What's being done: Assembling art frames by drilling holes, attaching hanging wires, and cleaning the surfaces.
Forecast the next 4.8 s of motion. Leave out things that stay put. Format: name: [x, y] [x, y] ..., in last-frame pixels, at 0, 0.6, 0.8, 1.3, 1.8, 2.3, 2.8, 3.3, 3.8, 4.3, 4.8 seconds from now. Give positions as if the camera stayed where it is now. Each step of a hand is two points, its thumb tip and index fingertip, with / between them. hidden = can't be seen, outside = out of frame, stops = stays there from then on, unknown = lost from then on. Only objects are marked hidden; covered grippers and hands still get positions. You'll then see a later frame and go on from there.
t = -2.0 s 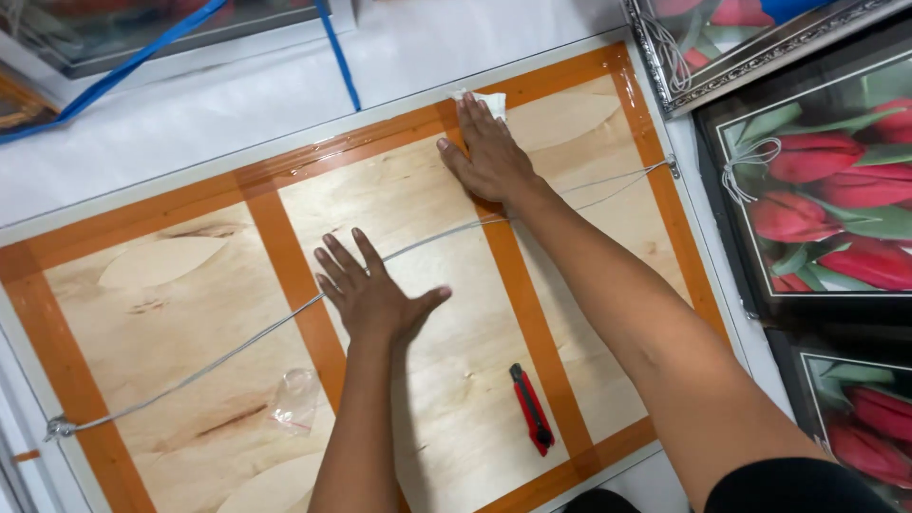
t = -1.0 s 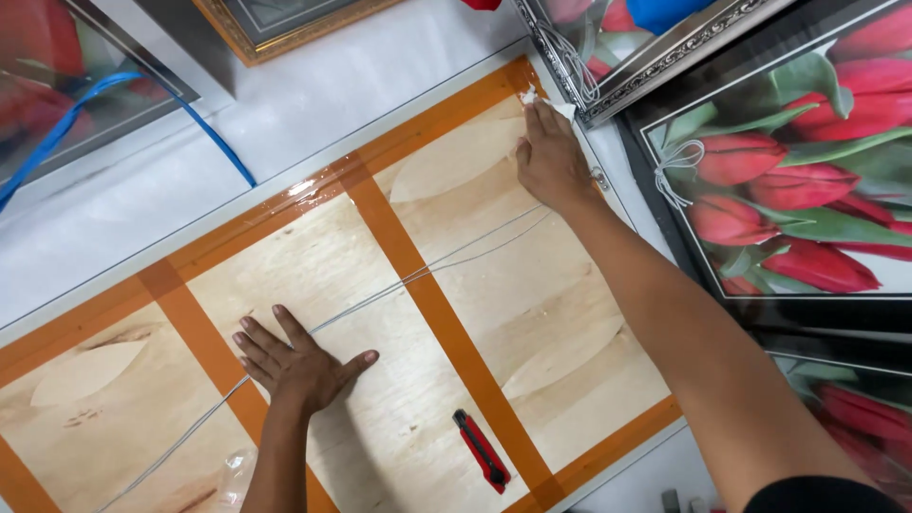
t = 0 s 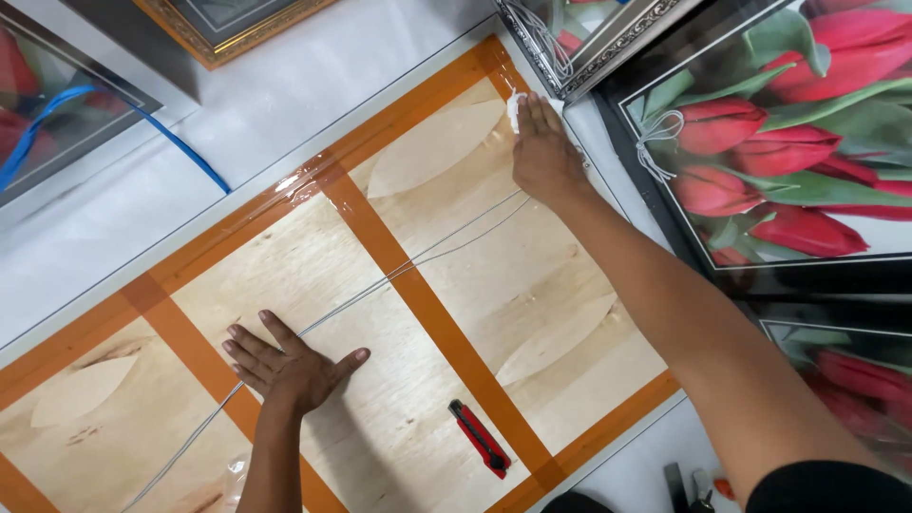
crumpled white tissue: [517, 111] [594, 196] [637, 276] [643, 343] [624, 448] [627, 463] [631, 488] [660, 445] [657, 447] [644, 467] [673, 417]
left hand: [363, 351]/[263, 320] [356, 353]/[255, 317] [354, 363]/[251, 328] [364, 424]/[280, 402] outside outside outside outside outside outside outside
right hand: [519, 137]/[523, 100] [602, 225]/[588, 196] [638, 310]/[628, 276] [653, 383]/[637, 343] [612, 488]/[614, 438] [597, 498]/[622, 454] [639, 487]/[640, 462] [642, 448]/[668, 410] [640, 456]/[657, 412] [653, 476]/[650, 462] [678, 430]/[672, 416]

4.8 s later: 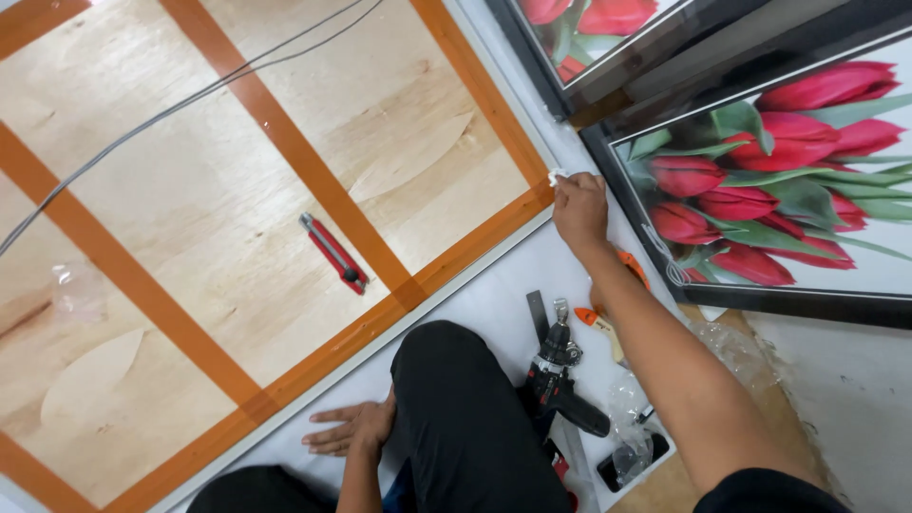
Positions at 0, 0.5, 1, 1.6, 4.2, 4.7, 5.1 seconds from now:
crumpled white tissue: [556, 177] [475, 225] [336, 334] [129, 482] hidden [420, 85] [467, 286]
left hand: [389, 374]/[317, 416] [397, 367]/[316, 397] [207, 496]/outside [216, 464]/outside unknown
right hand: [560, 187]/[555, 177] [474, 237]/[474, 234] [339, 347]/[349, 341] [120, 500]/[138, 488] outside [427, 106]/[421, 89] [466, 293]/[459, 269]

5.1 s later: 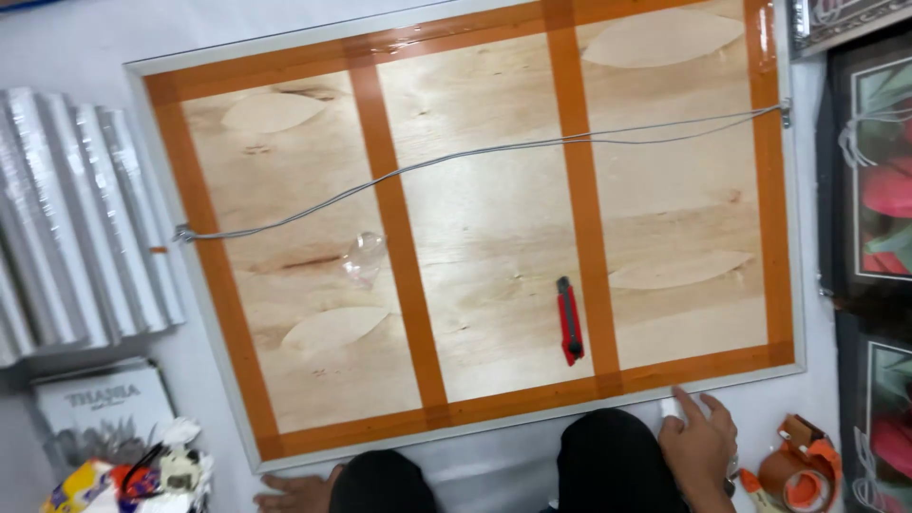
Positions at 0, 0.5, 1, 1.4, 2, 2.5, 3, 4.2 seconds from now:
crumpled white tissue: [670, 410] [655, 433] stops
red utility knife with black slider: [570, 321] [571, 353] [664, 490] [592, 498] [590, 404] [580, 422] [580, 473] [662, 500]
small clear plastic bag: [363, 259] [363, 259] [363, 259] [363, 259] [339, 230] [79, 385] hidden hidden
left hand: [340, 462]/[259, 479] [306, 474]/[260, 472] outside outside [371, 294]/[357, 253] [175, 372]/[96, 381] [256, 472]/[225, 448] outside
right hand: [679, 422]/[676, 391] [557, 381]/[577, 371] outside/[666, 493] outside/[598, 512] [582, 425]/[601, 417] [568, 445]/[587, 445] [573, 507]/[592, 493] outside

